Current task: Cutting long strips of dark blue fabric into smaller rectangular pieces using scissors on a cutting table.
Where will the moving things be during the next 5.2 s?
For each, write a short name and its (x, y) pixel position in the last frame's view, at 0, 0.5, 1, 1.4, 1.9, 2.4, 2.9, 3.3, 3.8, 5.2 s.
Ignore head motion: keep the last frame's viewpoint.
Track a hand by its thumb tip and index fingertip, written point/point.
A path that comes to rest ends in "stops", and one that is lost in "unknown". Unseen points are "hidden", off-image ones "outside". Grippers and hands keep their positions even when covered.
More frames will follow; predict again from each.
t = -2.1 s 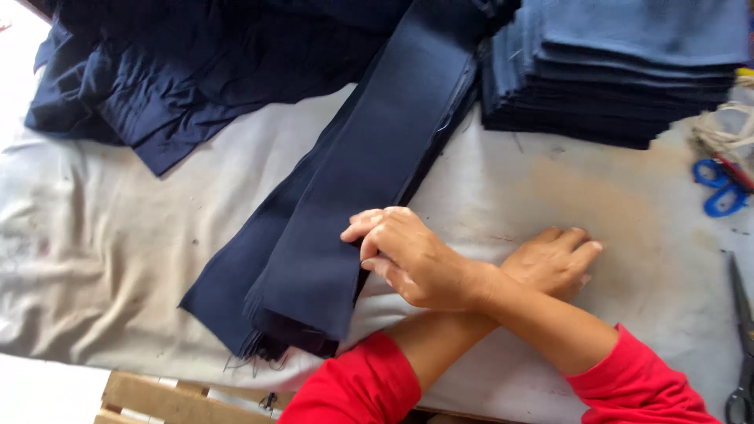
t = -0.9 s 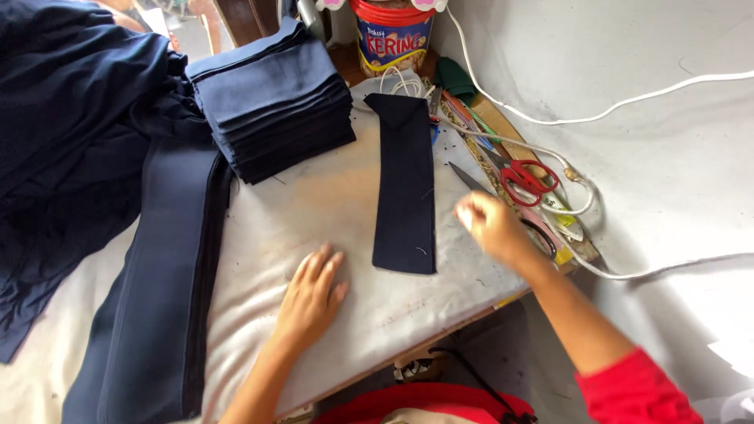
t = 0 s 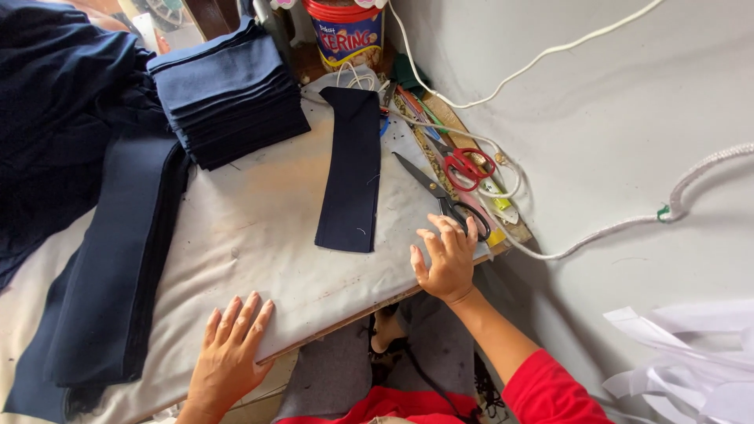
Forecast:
left hand: (270, 357)/(268, 306) (266, 357)/(270, 305) (267, 358)/(272, 302) (275, 327)/(272, 300) (283, 334)/(272, 299) (271, 353)/(274, 302) (277, 361)/(274, 302) (279, 350)/(277, 302) (282, 347)/(276, 302) (286, 347)/(276, 304)

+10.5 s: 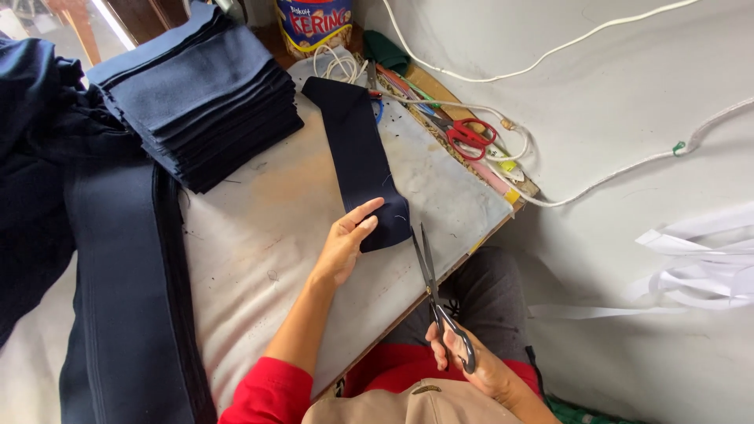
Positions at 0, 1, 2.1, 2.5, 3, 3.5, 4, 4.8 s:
dark blue fabric strip: (358, 159) (360, 165) (361, 168) (361, 168) (359, 168) (357, 164) (343, 173) (346, 175)
large black tailor's scissors: (432, 291) (433, 268) (431, 267) (431, 267) (432, 272) (422, 263) (422, 261) (417, 258)
left hand: (375, 219)/(383, 201) (388, 230)/(376, 195) (385, 232)/(376, 197) (383, 231)/(374, 197) (381, 230)/(372, 196) (355, 213)/(343, 181) (376, 221)/(349, 188) (381, 228)/(356, 193)
right hand: (445, 329)/(427, 339) (447, 303)/(428, 309) (451, 311)/(433, 316) (446, 310)/(442, 322) (437, 312)/(458, 324) (440, 305)/(451, 317) (436, 300)/(433, 312) (420, 293)/(435, 312)

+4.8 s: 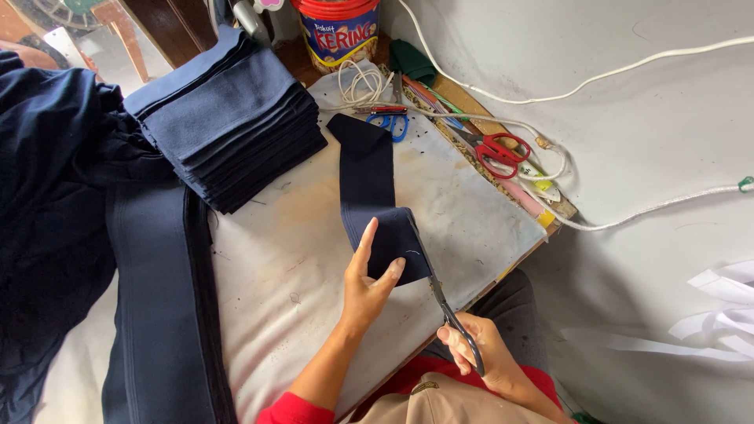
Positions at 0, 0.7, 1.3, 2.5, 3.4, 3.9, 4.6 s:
dark blue fabric strip: (368, 194) (374, 200) (376, 202) (383, 206) stops
left hand: (399, 261)/(375, 222) (408, 270)/(389, 226) (407, 270)/(389, 227) (406, 272)/(399, 230) stops
right hand: (438, 329)/(454, 349) (447, 313)/(439, 330) (441, 317)/(450, 339) (450, 322)/(440, 339) (459, 318)/(436, 336) (451, 315)/(434, 332) (449, 321)/(428, 334)

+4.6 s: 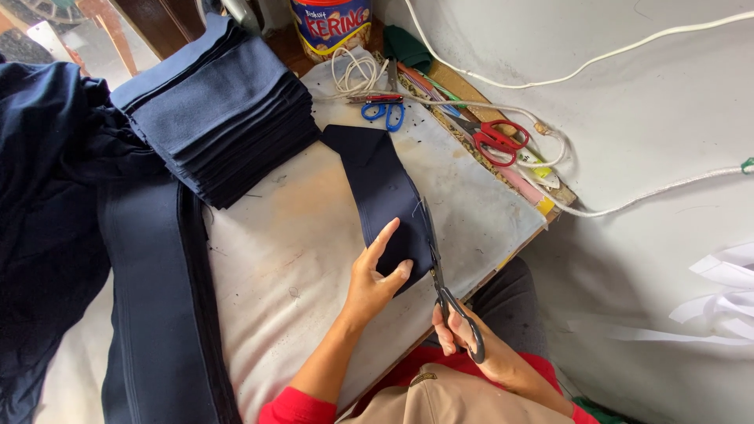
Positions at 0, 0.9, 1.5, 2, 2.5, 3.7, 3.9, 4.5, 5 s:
dark blue fabric strip: (383, 200) (383, 200) (384, 200) (384, 200) (384, 208) (400, 233) stops
left hand: (406, 264)/(397, 222) (405, 265)/(397, 221) (407, 265)/(397, 221) (407, 266)/(399, 222) (395, 246)/(393, 226) (406, 261)/(390, 218) (405, 260)/(388, 217) (409, 264)/(393, 219) (406, 256)/(396, 222)
right hand: (451, 311)/(430, 325) (449, 308)/(446, 331) (446, 315)/(448, 337) (445, 314)/(449, 337) (441, 322)/(450, 344) (452, 309)/(449, 334) stops

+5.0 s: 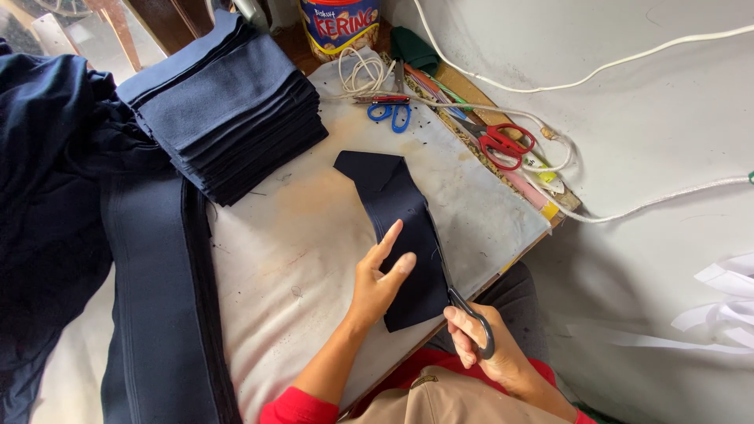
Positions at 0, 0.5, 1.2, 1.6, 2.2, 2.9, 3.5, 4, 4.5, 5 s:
dark blue fabric strip: (406, 236) (406, 251) (392, 233) (394, 242) (391, 244) (395, 247) (397, 247) (407, 315) (397, 260) (396, 263)
large black tailor's scissors: (448, 281) (456, 302) (448, 305) (440, 296) (437, 297) (439, 299) (443, 304) (502, 361) (451, 309) (440, 296)
left hand: (410, 257)/(400, 223) (413, 273)/(402, 218) (392, 260)/(359, 220) (402, 281)/(372, 235) (402, 282)/(371, 236) (404, 283)/(374, 236) (396, 274)/(376, 237) (409, 357)/(376, 276) (402, 265)/(368, 225) (409, 276)/(376, 231)
right hand: (447, 308)/(453, 333) (461, 327)/(456, 349) (474, 356)/(465, 362) (460, 340)/(448, 348) (452, 343)/(447, 349) (442, 337)/(456, 354) (448, 341)/(466, 362) (535, 411)/(556, 402) (468, 358)/(468, 362) (462, 341)/(452, 351)

